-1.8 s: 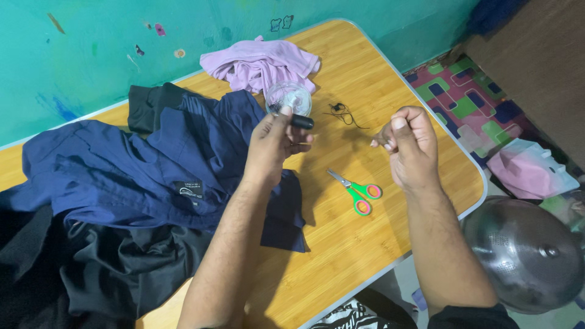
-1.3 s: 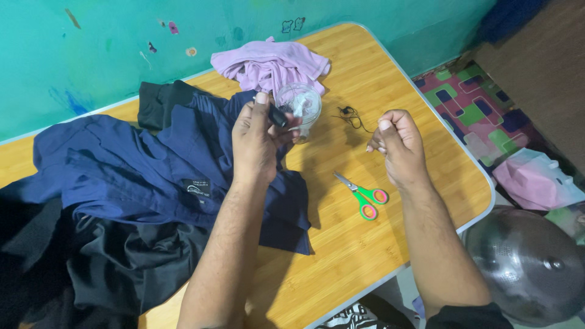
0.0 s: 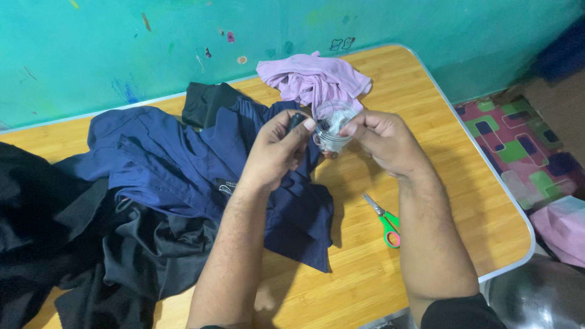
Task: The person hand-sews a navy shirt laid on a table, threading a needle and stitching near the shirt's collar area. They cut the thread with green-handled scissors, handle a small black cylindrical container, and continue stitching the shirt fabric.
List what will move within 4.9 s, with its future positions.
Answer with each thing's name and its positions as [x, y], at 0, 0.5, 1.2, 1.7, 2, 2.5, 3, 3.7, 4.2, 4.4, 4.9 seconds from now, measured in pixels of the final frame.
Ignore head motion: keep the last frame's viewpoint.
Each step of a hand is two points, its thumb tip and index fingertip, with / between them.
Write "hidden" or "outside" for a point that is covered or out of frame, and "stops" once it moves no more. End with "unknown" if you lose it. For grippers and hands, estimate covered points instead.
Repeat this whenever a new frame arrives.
black thread spool: [297, 122] [270, 112] [152, 187] [56, 257] [38, 268] hidden hidden [136, 178] [85, 168] [22, 174] [129, 154]
left hand: [310, 121]/[311, 128] [282, 111]/[282, 115] [188, 164]/[189, 166] [127, 198]/[136, 200] [114, 195]/[128, 203] [119, 206]/[141, 198] [124, 193]/[148, 188] [166, 160]/[174, 146] [107, 162]/[106, 145] [41, 170]/[39, 154] [138, 146]/[140, 133]
right hand: [350, 128]/[344, 134] [381, 114]/[378, 113] [308, 129]/[306, 117] [131, 215]/[123, 187] [134, 224]/[143, 214] [156, 193]/[161, 189] [206, 146]/[203, 146] [189, 157]/[171, 138] [252, 108]/[251, 108] [284, 81]/[283, 79] [360, 94]/[360, 91]

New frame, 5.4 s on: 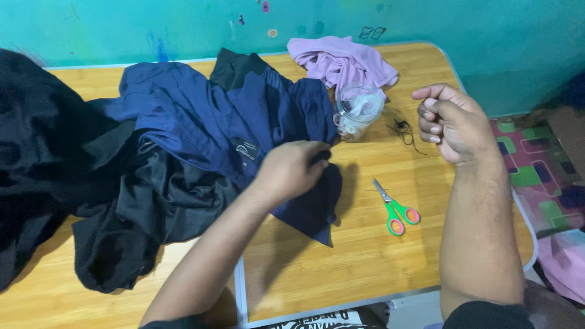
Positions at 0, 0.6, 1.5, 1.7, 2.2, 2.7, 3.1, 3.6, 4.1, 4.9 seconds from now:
black thread spool: [320, 157] [352, 157] [345, 159] [345, 159] [345, 159] [345, 159] [339, 157] [333, 156] [328, 155] [362, 155]
left hand: [325, 164]/[327, 145] [348, 166]/[348, 154] [353, 131]/[350, 138] [323, 125]/[314, 133] [268, 127]/[259, 136] [243, 132]/[235, 141] [216, 116]/[215, 126] [260, 148]/[254, 153] [253, 146]/[246, 150] [199, 112]/[195, 119]
right hand: [428, 105]/[421, 98] [433, 113]/[428, 108] [425, 127]/[414, 118] [416, 130]/[405, 123] [413, 138]/[403, 131] [422, 143]/[414, 137] [430, 143]/[424, 139] [366, 148]/[364, 135] [328, 162]/[325, 144] [356, 161]/[359, 157]

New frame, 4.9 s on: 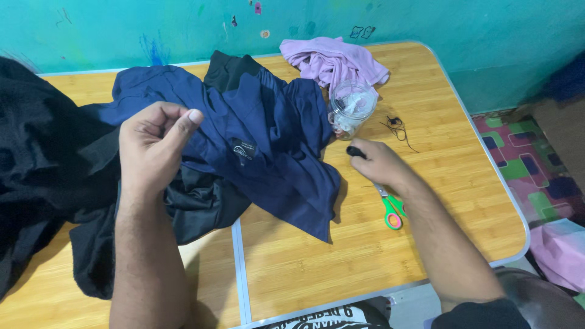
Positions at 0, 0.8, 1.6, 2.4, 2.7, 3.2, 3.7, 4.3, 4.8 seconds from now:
black thread spool: [356, 153] [416, 156] [432, 162] stops
left hand: [195, 114]/[192, 121] [187, 110]/[185, 118] [167, 107]/[163, 114] [228, 116]/[231, 123] [204, 104]/[208, 110] [248, 134]/[180, 67] [250, 117]/[232, 146] outside outside
right hand: [351, 159]/[353, 155] [407, 164]/[417, 163] [448, 165]/[434, 141] [278, 154]/[272, 149] [289, 122]/[291, 133] [279, 132]/[280, 139] [299, 126]/[298, 133] [332, 128]/[332, 134] [348, 132]/[347, 140]

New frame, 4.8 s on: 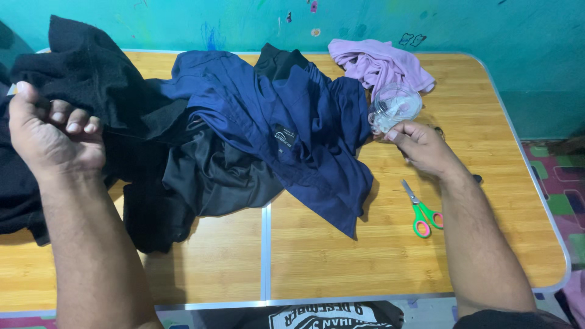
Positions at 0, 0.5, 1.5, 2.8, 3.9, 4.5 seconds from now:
left hand: [4, 65]/[36, 101] [107, 79]/[114, 105] [235, 93]/[218, 124] [153, 81]/[151, 107] [137, 85]/[135, 108] [134, 93]/[132, 116]
right hand: [387, 135]/[385, 142] [377, 165]/[373, 150] [352, 112]/[349, 124] [417, 126]/[416, 131] [439, 129]/[446, 128] [492, 122]/[487, 122]

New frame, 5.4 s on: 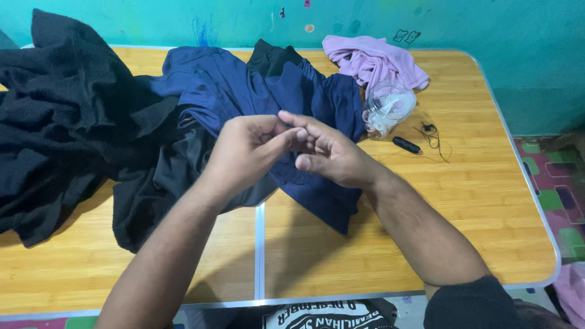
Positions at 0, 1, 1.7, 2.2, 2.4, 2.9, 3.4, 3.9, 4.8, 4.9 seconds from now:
black thread spool: [407, 144] [407, 144] [407, 144] [407, 144] [407, 144] [407, 144] [407, 144] [389, 168] [407, 144] [411, 143]
left hand: [297, 133]/[292, 143] [228, 123]/[219, 138] [210, 103]/[201, 114] [200, 100]/[193, 108] [196, 97]/[189, 108] [154, 82]/[156, 101] [136, 78]/[140, 99] [136, 73]/[132, 89] [122, 70]/[100, 83] [123, 72]/[102, 84]
right hand: [301, 162]/[283, 119] [393, 125]/[391, 128] [434, 114]/[436, 116] [509, 73]/[507, 80] [540, 73]/[539, 80] [482, 100]/[490, 105] [435, 140]/[432, 140] [392, 184]/[396, 174] [402, 160]/[411, 149] [403, 159]/[411, 147]

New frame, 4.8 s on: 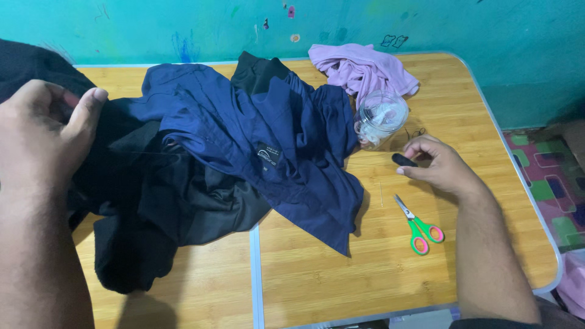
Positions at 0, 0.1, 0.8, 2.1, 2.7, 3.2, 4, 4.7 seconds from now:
black thread spool: [404, 161] [409, 159] [401, 175] [408, 157] stops
left hand: [94, 97]/[71, 112] [96, 98]/[74, 113] [83, 98]/[61, 111] [79, 114]/[58, 129] [52, 126]/[41, 147] [97, 154]/[57, 141] [345, 141]/[322, 160] [279, 113]/[258, 140]
right hand: [398, 171]/[406, 159] [399, 170]/[407, 157] [398, 173]/[396, 169] [321, 174]/[324, 159] [336, 159]/[337, 162] [348, 162]/[347, 165] [371, 150]/[368, 152] [373, 136]/[366, 140]

